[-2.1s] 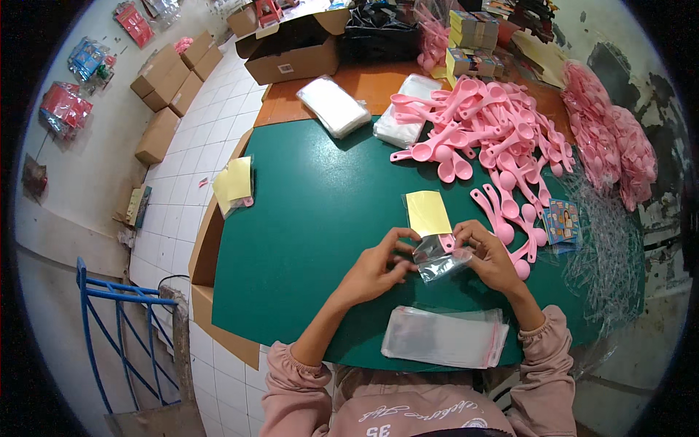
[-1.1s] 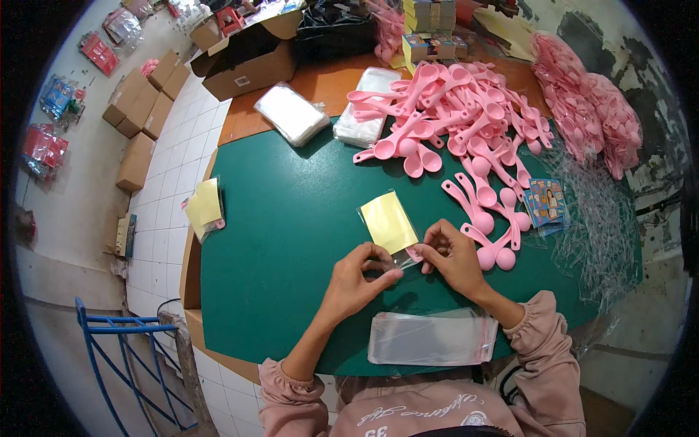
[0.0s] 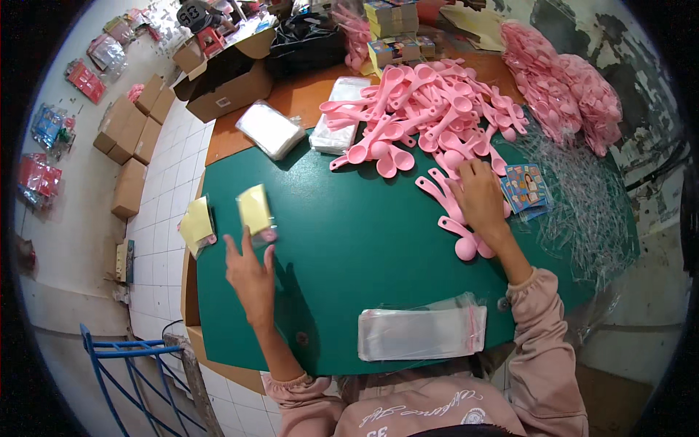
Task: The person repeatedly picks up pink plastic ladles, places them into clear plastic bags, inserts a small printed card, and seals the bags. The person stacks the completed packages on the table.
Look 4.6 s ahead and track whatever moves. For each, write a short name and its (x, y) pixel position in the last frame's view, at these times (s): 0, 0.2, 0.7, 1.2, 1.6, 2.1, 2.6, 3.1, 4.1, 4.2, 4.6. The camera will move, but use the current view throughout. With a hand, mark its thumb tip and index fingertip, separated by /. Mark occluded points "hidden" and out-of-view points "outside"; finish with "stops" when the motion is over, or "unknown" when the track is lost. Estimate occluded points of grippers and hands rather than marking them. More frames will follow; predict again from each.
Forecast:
packaged pink ladle with yellow-backed card: (257, 214) (224, 211) stops
pink plastic ladle: (457, 175) (458, 175) (469, 224) (442, 225) (420, 257) (375, 274) (381, 276) (393, 289) (385, 246) stops
clear plastic bag: (422, 330) (422, 330) (426, 317) (405, 278) (409, 266) (388, 245) (398, 253) (403, 278) (399, 216) (367, 228) (359, 229)
printed card with yellow back: (524, 186) (524, 186) (524, 186) (524, 186) (524, 186) (522, 187) (485, 178) (417, 269) (386, 202) (362, 216) (357, 223)
left hand: (281, 244)/(273, 232) (419, 297)/(416, 280) (444, 301)/(442, 289) (410, 255)/(406, 242) (406, 250)/(414, 245) (374, 225)/(397, 229) (390, 233)/(408, 239) (414, 255)/(416, 228) (364, 242)/(351, 213) (366, 248)/(362, 223) (357, 263)/(340, 236)
right hand: (448, 187)/(454, 174) (463, 181)/(466, 170) (471, 193)/(468, 164) (458, 205)/(455, 186) (439, 219)/(433, 205) (516, 174)/(516, 162) (509, 170)/(508, 161) (432, 250)/(431, 236) (398, 237)/(409, 218) (391, 263)/(388, 230) (380, 287)/(377, 272)

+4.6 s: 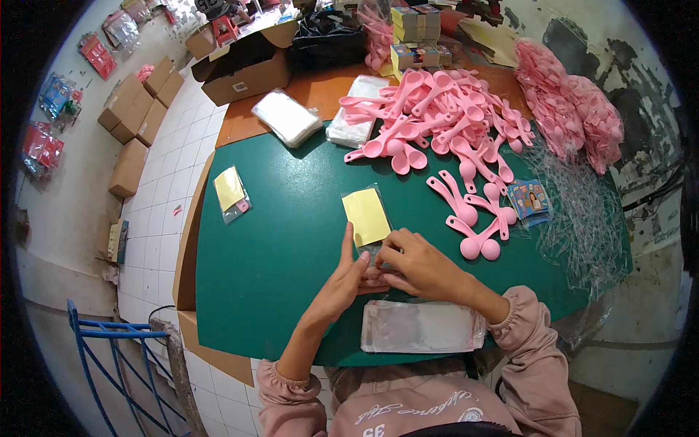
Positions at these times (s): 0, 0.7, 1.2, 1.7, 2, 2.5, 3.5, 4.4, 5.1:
pink plastic ladle: (391, 238) (386, 246) (389, 246) (392, 247) (393, 248) (393, 248) hidden (269, 229) (269, 229)
clear plastic bag: (367, 222) (368, 229) (367, 224) (369, 225) (375, 228) (373, 225) (370, 228) (253, 217) (253, 217)
printed card with yellow back: (366, 216) (365, 222) (366, 221) (367, 221) (371, 221) (372, 219) (371, 224) (251, 214) (251, 214)
pink plastic ladle: (444, 193) (444, 193) (444, 193) (444, 193) (444, 193) (444, 193) (444, 193) (479, 197) (450, 214)
clear plastic bag: hidden hidden hidden hidden hidden (424, 327) (424, 327) (441, 306) (394, 265)
left hand: (364, 255)/(347, 229) (365, 258)/(354, 219) (371, 268)/(366, 229) (369, 265)/(356, 228) (368, 264)/(369, 230) (366, 259)/(377, 259) (368, 256)/(362, 248) (443, 301)/(442, 288) (405, 247)/(402, 247)
right hand: (385, 281)/(384, 265) (445, 254)/(448, 243) (385, 282)/(384, 267) (384, 280)/(387, 274) (521, 185)/(521, 183) (404, 267)/(398, 245) (395, 244)/(396, 230) (483, 169)/(481, 157) (470, 192)/(466, 182)

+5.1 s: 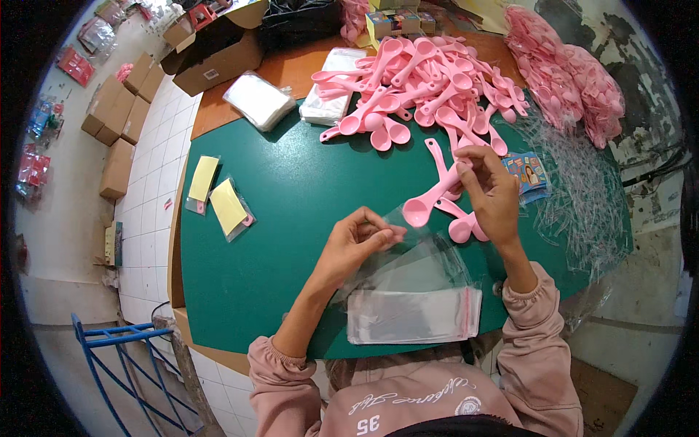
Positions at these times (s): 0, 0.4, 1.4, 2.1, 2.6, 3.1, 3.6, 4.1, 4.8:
pink plastic ladle: (435, 194) (406, 215) (354, 255) (357, 255) (360, 271) (380, 249) (372, 211) hidden hidden
clear plastic bag: (377, 251) (385, 239) (365, 226) (376, 239) (377, 251) (387, 238) (356, 194) (352, 192) (353, 198)
printed card with yellow back: (525, 172) (525, 172) (541, 173) (408, 222) (406, 230) (382, 232) (348, 178) (348, 185) (350, 192)
left hand: (389, 230)/(386, 230) (387, 224)/(392, 212) (347, 197)/(370, 202) (371, 215)/(380, 216) (387, 230)/(389, 189) (366, 251)/(362, 195) (344, 230)/(328, 202) (344, 238)/(337, 208) (351, 240)/(336, 202)
right hand: (458, 169)/(454, 158) (434, 186)/(436, 173) (553, 161)/(561, 155) (429, 204)/(436, 187) (428, 222)/(438, 203) (401, 229)/(414, 220) (387, 237)/(375, 208) (362, 252)/(357, 238) (363, 267)/(356, 258)

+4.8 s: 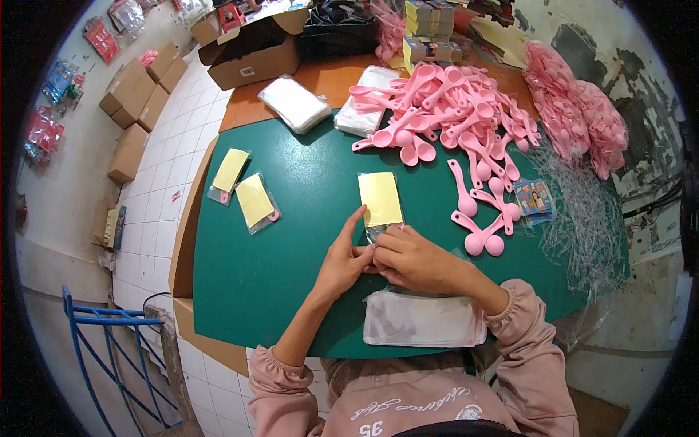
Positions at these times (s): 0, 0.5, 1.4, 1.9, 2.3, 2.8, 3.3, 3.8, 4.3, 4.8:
pink plastic ladle: hidden (398, 224) (403, 237) (402, 237) (404, 239) (279, 194) (277, 187) stops
clear plastic bag: (381, 205) (383, 208) (386, 217) (380, 213) (381, 216) (262, 180) (259, 175) stops
printed card with yellow back: (380, 199) (381, 194) (383, 207) (379, 209) (380, 211) (259, 176) stops
pink plastic ladle: (461, 187) (461, 187) (461, 187) (461, 187) (461, 187) (463, 180) (464, 173) (453, 191) (435, 222) (398, 267)
clear plastic bag: (437, 278) (437, 278) (437, 278) (437, 278) (437, 278) (437, 278) (452, 280) (426, 254) (426, 245) (417, 243)
left hand: (373, 246)/(362, 209) (373, 242)/(363, 213) (378, 251)/(377, 241) (378, 248)/(374, 246) (376, 242)/(368, 235) (285, 208)/(276, 198) (436, 275)/(435, 259) (418, 237)/(413, 224) (417, 235)/(416, 215) (412, 218)/(427, 230)
right hand: (385, 271)/(379, 262) (554, 194)/(555, 192) (414, 251)/(413, 233) (409, 236)/(410, 235) (409, 234)/(410, 225) (453, 180)/(461, 166) (462, 179)/(465, 166) (467, 186)/(476, 160) (451, 200)/(447, 176) (437, 239)/(428, 233)

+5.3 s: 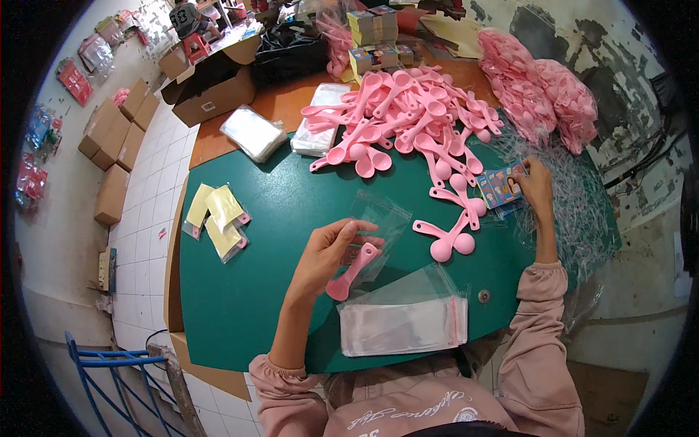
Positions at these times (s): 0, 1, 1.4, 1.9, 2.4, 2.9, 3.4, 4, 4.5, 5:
pink plastic ladle: (353, 271) (369, 282) (367, 257) (369, 250) (358, 250) (364, 247) (358, 245) (361, 246) (357, 249) (372, 251)
clear plastic bag: (367, 240) (372, 271) (374, 249) (375, 243) (371, 244) (369, 240) (365, 239) (367, 239) (365, 244) (374, 243)
printed card with yellow back: (502, 184) (395, 244) (376, 239) (375, 236) (371, 239) (365, 235) (364, 234) (364, 234) (362, 238) (370, 238)
left hand: (353, 221)/(374, 230) (383, 244)/(384, 222) (345, 262)/(343, 222) (346, 249)/(346, 230) (346, 244)/(343, 226) (348, 241)/(340, 209) (344, 237)/(336, 209) (351, 242)/(337, 207) (348, 244)/(344, 216) (358, 250)/(351, 219)
right hand: (513, 171)/(522, 167) (394, 245)/(392, 233) (393, 240)/(392, 234) (397, 237)/(398, 231) (393, 245)/(391, 238) (392, 238)/(399, 236) (395, 236)/(391, 231) (392, 232)/(399, 230) (390, 240)/(381, 230) (385, 233)/(397, 233)

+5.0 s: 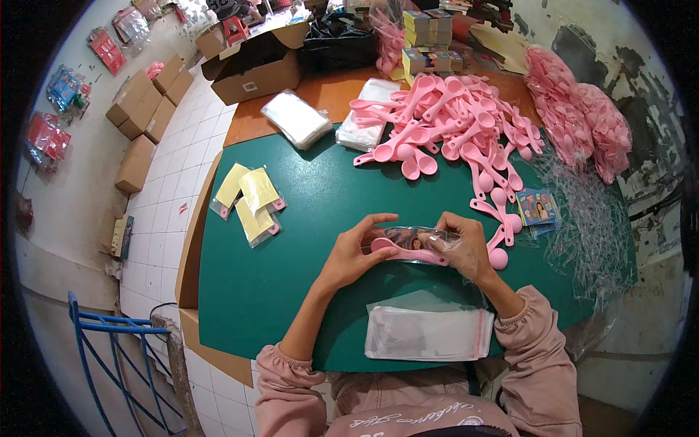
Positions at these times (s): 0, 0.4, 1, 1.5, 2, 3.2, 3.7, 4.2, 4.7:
pink plastic ladle: (408, 253) (407, 253) (401, 249) (407, 215) hidden (402, 239) (403, 235) (400, 248) (408, 250)
clear plastic bag: (416, 246) (416, 246) (414, 245) (415, 215) (385, 216) (390, 224) (391, 219) (390, 231) (392, 224)
printed card with yellow back: (408, 240) (408, 239) (406, 239) (407, 203) (384, 206) (388, 209) (389, 206) (388, 217) (391, 219)
left hand: (394, 250)/(391, 218) (390, 246)/(389, 221) (386, 244)/(383, 213) (383, 239)/(369, 209) (377, 272)/(360, 231) (381, 257)/(369, 224) (384, 264)/(379, 228) (375, 256)/(373, 246) (384, 262)/(381, 257)
right hand: (424, 237)/(435, 238) (421, 246)/(421, 237) (427, 245)/(420, 233) (424, 242)/(419, 210) (392, 279)/(391, 264) (557, 179)/(550, 163) (419, 244)/(416, 234) (410, 262)/(415, 242) (413, 247)/(416, 245)

